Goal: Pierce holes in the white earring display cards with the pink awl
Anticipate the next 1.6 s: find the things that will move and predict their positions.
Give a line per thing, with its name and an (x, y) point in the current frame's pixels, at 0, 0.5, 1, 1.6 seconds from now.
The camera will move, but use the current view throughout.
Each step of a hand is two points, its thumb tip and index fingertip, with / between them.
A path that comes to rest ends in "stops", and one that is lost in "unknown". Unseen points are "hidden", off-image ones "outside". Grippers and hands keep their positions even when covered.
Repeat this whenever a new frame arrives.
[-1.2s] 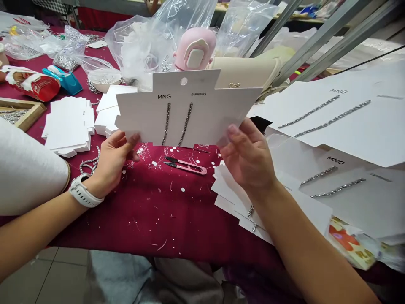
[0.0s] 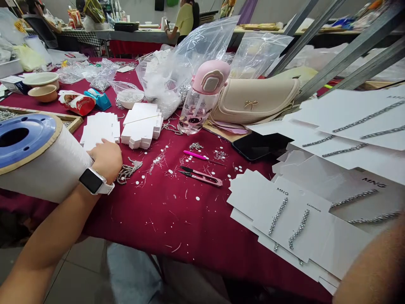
blank white earring card: (101, 128) (101, 126) (166, 84) (253, 217)

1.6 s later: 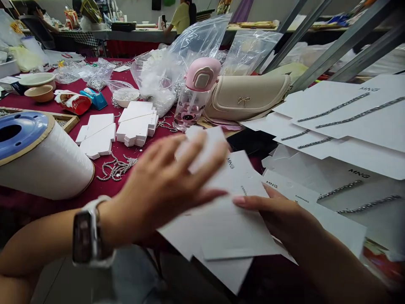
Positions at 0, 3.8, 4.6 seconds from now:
blank white earring card: (231, 203) (193, 224) (192, 202)
pink awl: (190, 151) (190, 151) (200, 148)
left hand: (220, 198)/(221, 160) (172, 197)/(173, 176) (175, 167)/(173, 171)

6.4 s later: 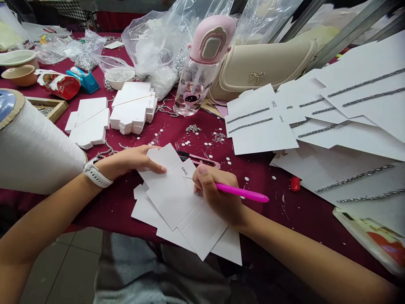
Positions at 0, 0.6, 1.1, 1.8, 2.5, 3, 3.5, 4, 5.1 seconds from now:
blank white earring card: (181, 197) (184, 194) (187, 196) (192, 199) (196, 202) (206, 204) (204, 206) (208, 194) (199, 156)
pink awl: (234, 191) (249, 187) (226, 176) (228, 181) (242, 177) (250, 173) (248, 175) (253, 168) (281, 163)
left hand: (169, 173)/(170, 162) (175, 159)/(171, 159) (177, 155)/(173, 159) (180, 155)/(176, 161) (179, 155)/(173, 147) (171, 172)/(199, 174) (171, 179)/(193, 186) (172, 174)/(194, 177) (173, 153)/(169, 153)
right hand: (200, 167)/(203, 191) (204, 162)/(215, 173) (196, 164)/(203, 160) (191, 178)/(207, 165) (203, 174)/(211, 165) (209, 169)/(216, 160) (205, 171)/(215, 163) (211, 164)/(220, 155) (241, 144)/(258, 141)

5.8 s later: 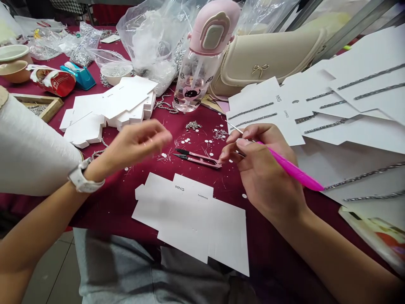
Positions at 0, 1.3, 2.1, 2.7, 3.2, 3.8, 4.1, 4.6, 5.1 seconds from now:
blank white earring card: (189, 218) (185, 202) stops
pink awl: (285, 165) (251, 179) (236, 182) (239, 181) (255, 173) (254, 174) (250, 175) (262, 175) (244, 173)
left hand: (167, 137)/(164, 143) (177, 171)/(171, 172) (177, 172)/(170, 174) (178, 171)/(171, 173) (175, 171)/(168, 174) (177, 173)/(171, 174) (178, 172)/(171, 174) (173, 174)/(166, 174) (173, 175)/(168, 174)
right hand: (237, 140)/(248, 141) (210, 153)/(209, 190) (198, 160)/(205, 191) (202, 159)/(208, 190) (214, 163)/(230, 186) (212, 163)/(228, 186) (209, 159)/(224, 186) (223, 153)/(232, 183) (209, 154)/(217, 180)

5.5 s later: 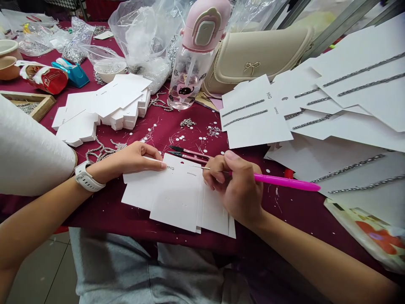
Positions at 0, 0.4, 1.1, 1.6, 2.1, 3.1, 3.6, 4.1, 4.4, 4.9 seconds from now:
blank white earring card: (176, 196) (180, 193) (187, 150) (174, 184) (174, 178) (167, 199) (166, 198) stops
pink awl: (269, 180) (227, 171) (262, 173) (306, 241) (280, 244) (241, 182) (233, 186) (243, 186) (228, 186) (225, 192)
left hand: (167, 169)/(160, 169) (169, 165)/(165, 165) (170, 151)/(174, 136) (165, 175)/(169, 161) (162, 175)/(160, 161) (176, 166)/(168, 173) (174, 164)/(164, 171) (173, 164)/(164, 171) (172, 164)/(163, 172) (171, 165)/(159, 170)
right hand: (223, 149)/(223, 182) (191, 177)/(209, 159) (219, 151)/(242, 153) (240, 215)/(234, 228) (237, 214)/(229, 244) (205, 159)/(203, 193) (193, 164)/(199, 195) (204, 161)/(206, 195) (189, 166)/(195, 197) (182, 170)/(192, 198)

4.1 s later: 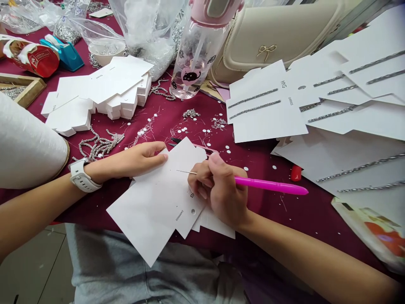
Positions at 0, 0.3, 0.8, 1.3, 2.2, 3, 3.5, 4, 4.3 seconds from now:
blank white earring card: (165, 194) (163, 195) (162, 195) (163, 197) (162, 199) (162, 199) (177, 159) (220, 144) (185, 160)
pink awl: (256, 183) (238, 183) (233, 189) (249, 177) (237, 194) (242, 195) (382, 143) (399, 132) (342, 160)
left hand: (174, 157)/(163, 165) (173, 157)/(163, 165) (171, 159)/(158, 163) (172, 160)/(160, 166) (172, 161)/(162, 167) (172, 163)/(165, 168) (161, 129)/(162, 136) (167, 136)/(159, 134) (161, 186)/(167, 186)
right hand: (211, 154)/(210, 192) (193, 159)/(198, 193) (185, 163)/(194, 195) (201, 151)/(212, 187) (188, 171)/(198, 201) (193, 169)/(203, 204) (340, 100)/(314, 149) (348, 92)/(319, 133) (277, 117)/(281, 135)

